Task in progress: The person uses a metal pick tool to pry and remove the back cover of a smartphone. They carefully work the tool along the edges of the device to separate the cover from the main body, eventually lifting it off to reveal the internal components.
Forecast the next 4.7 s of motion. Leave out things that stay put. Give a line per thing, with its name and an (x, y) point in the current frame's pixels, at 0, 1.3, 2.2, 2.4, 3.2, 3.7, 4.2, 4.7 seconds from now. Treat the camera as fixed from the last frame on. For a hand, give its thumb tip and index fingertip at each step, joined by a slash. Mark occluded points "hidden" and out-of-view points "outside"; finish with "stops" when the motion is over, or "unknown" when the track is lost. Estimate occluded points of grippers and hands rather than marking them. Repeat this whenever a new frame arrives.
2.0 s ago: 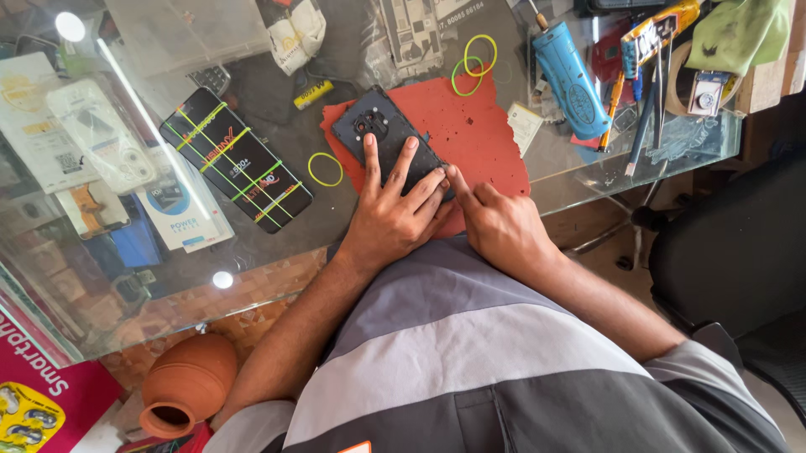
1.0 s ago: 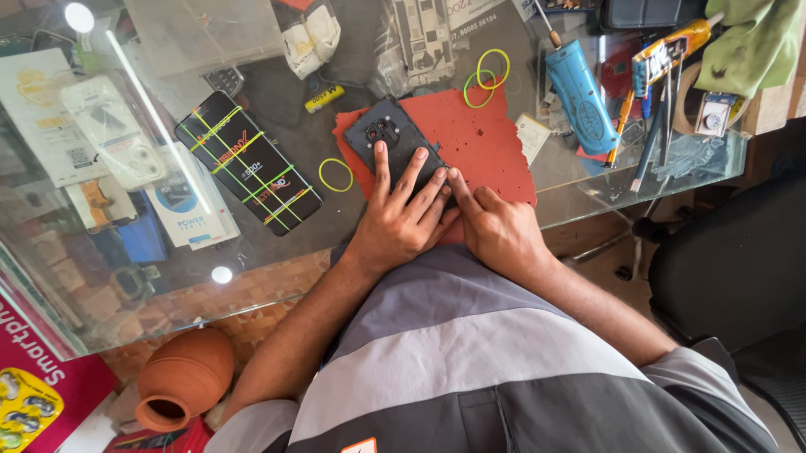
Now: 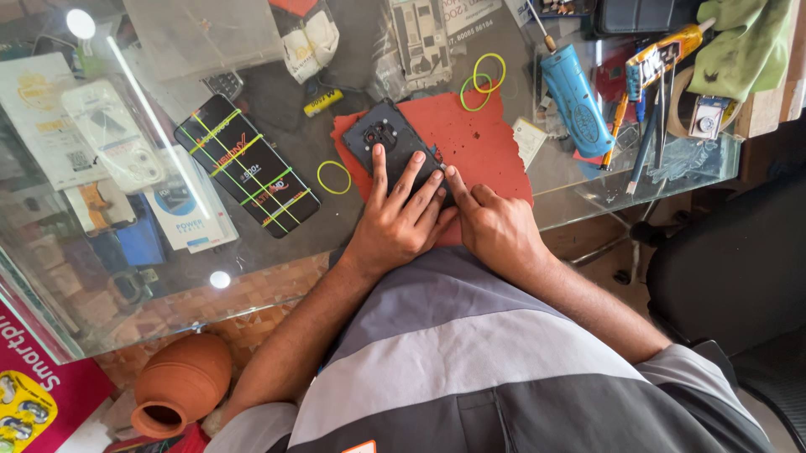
dark blue smartphone: (401, 161) (402, 161) (408, 163) (409, 165) (412, 167) (405, 192) stops
left hand: (453, 209)/(435, 190) (447, 206)/(433, 191) (435, 182)/(412, 148) (437, 182)/(413, 148) (442, 182)/(410, 142) (426, 211)/(426, 181) (416, 206)/(424, 182) (417, 208)/(424, 184)
right hand: (468, 213)/(452, 169) (461, 207)/(444, 162) (463, 198)/(444, 157) (460, 197)/(441, 156) (461, 193)/(445, 153) (469, 213)/(446, 175) (469, 221)/(444, 184) (465, 215)/(442, 176)

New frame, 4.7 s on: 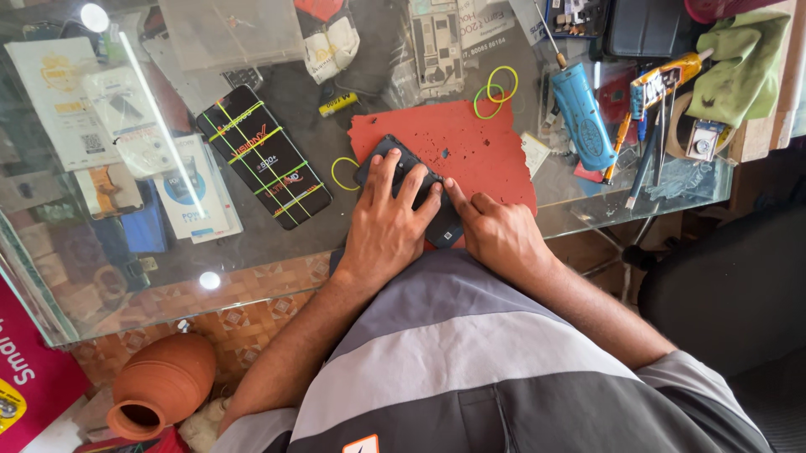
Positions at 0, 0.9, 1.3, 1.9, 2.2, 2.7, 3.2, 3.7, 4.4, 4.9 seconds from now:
right hand: (470, 221)/(450, 181) (462, 213)/(442, 172) (456, 205)/(435, 164) (459, 205)/(435, 166) (455, 206)/(436, 168) (452, 207)/(432, 165) stops

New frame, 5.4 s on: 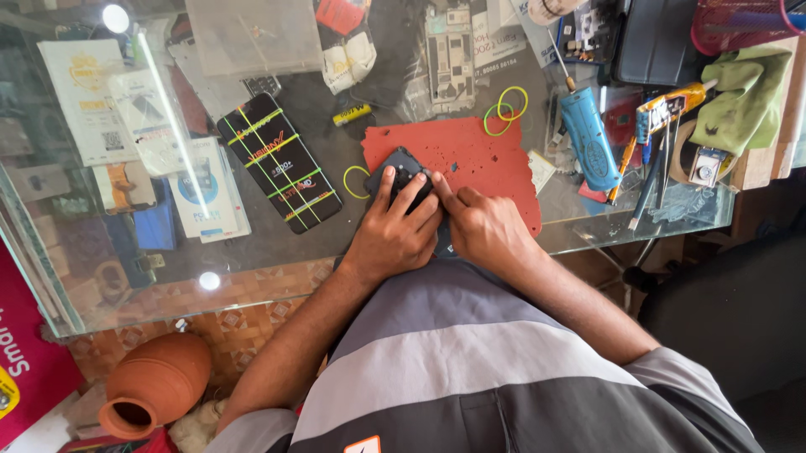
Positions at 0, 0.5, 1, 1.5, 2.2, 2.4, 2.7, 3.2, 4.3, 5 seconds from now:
left hand: (433, 226)/(436, 204) (431, 227)/(434, 203) (433, 228)/(435, 205) (433, 230)/(435, 205) (431, 229)/(434, 204) (432, 229)/(435, 205) (431, 233)/(433, 208) (433, 229)/(434, 210) (433, 229)/(433, 210) (425, 192)/(379, 141)
right hand: (457, 214)/(438, 173) (456, 211)/(433, 170) (454, 213)/(432, 170) (454, 213)/(432, 172) (453, 211)/(431, 169) (452, 209)/(431, 168) (450, 213)/(430, 170) (449, 203)/(426, 163) (444, 206)/(421, 162) (509, 178)/(494, 167)

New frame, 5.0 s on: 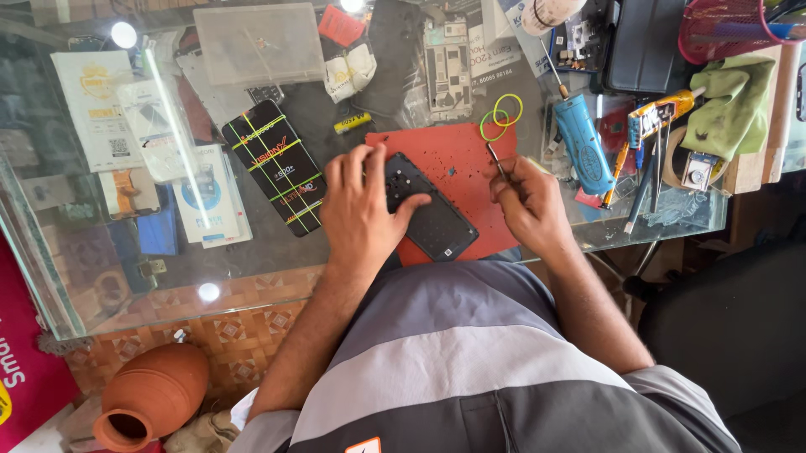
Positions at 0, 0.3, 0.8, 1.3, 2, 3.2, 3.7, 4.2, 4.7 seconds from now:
dark blue smartphone: (422, 209) (423, 212) (423, 217) (435, 200) (461, 210) (470, 231) (465, 225) (476, 223) (465, 227)
metal pick tool: (500, 169) (474, 186) (458, 186) (539, 161) (547, 215) (556, 231) (549, 233) (581, 225) (570, 235)
left hand: (423, 197)/(380, 148) (424, 186)/(389, 166) (420, 179)/(404, 187) (363, 174)/(373, 200) (412, 185)/(409, 190) (445, 190)/(436, 186) (442, 205)/(441, 201) (422, 206)/(405, 201) (402, 179)/(399, 183)
right hand: (504, 183)/(489, 172) (449, 213)/(464, 178) (445, 187)/(464, 198) (536, 166)/(512, 145) (507, 202)/(506, 202) (511, 216)/(531, 230) (508, 222)/(530, 233) (538, 206)/(530, 208) (523, 218)/(517, 217)

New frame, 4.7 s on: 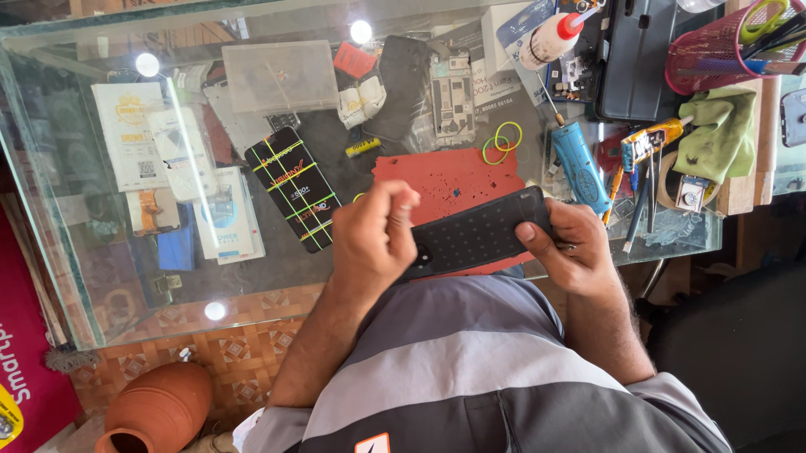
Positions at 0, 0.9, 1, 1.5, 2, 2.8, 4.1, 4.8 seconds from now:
dark blue smartphone: (469, 237) (459, 237) (451, 216) (437, 214) (436, 217) stops
left hand: (409, 191)/(407, 195) (470, 221)/(462, 186) (458, 188)/(465, 160) (473, 242)/(471, 192) (466, 233)/(471, 193) (468, 232)/(471, 191) (470, 235)/(472, 192) (468, 235)/(466, 197)
right hand: (523, 229)/(518, 228) (487, 218)/(497, 228) (481, 216)/(491, 182) (493, 225)/(483, 191) (486, 232)/(480, 197) (484, 220)/(477, 186) (480, 222)/(478, 187) (477, 220)/(473, 184)

